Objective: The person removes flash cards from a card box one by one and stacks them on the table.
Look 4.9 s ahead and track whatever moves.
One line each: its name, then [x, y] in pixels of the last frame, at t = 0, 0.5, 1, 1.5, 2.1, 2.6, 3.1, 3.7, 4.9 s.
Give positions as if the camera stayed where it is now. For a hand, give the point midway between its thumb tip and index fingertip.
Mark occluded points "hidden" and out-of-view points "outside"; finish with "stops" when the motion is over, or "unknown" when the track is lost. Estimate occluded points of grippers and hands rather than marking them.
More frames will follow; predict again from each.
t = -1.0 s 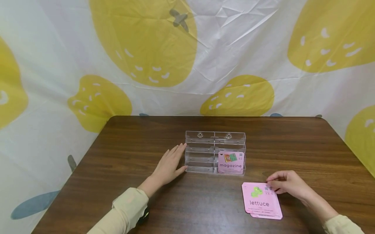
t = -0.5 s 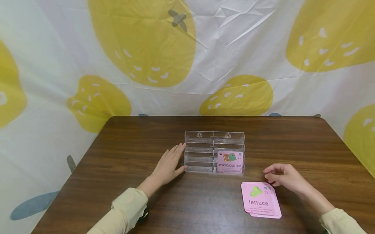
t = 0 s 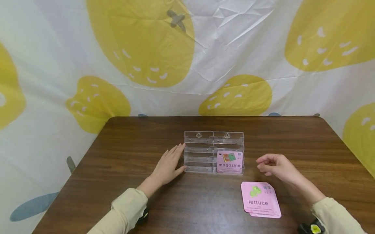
pink magazine flash card: [230, 162] [230, 162] [230, 162] [230, 162] [229, 163] [230, 159] [231, 156] [238, 163] hidden
right hand: [255, 162] [247, 155] [242, 152] [240, 153] [239, 156] [240, 153] [242, 150] [249, 155] unknown

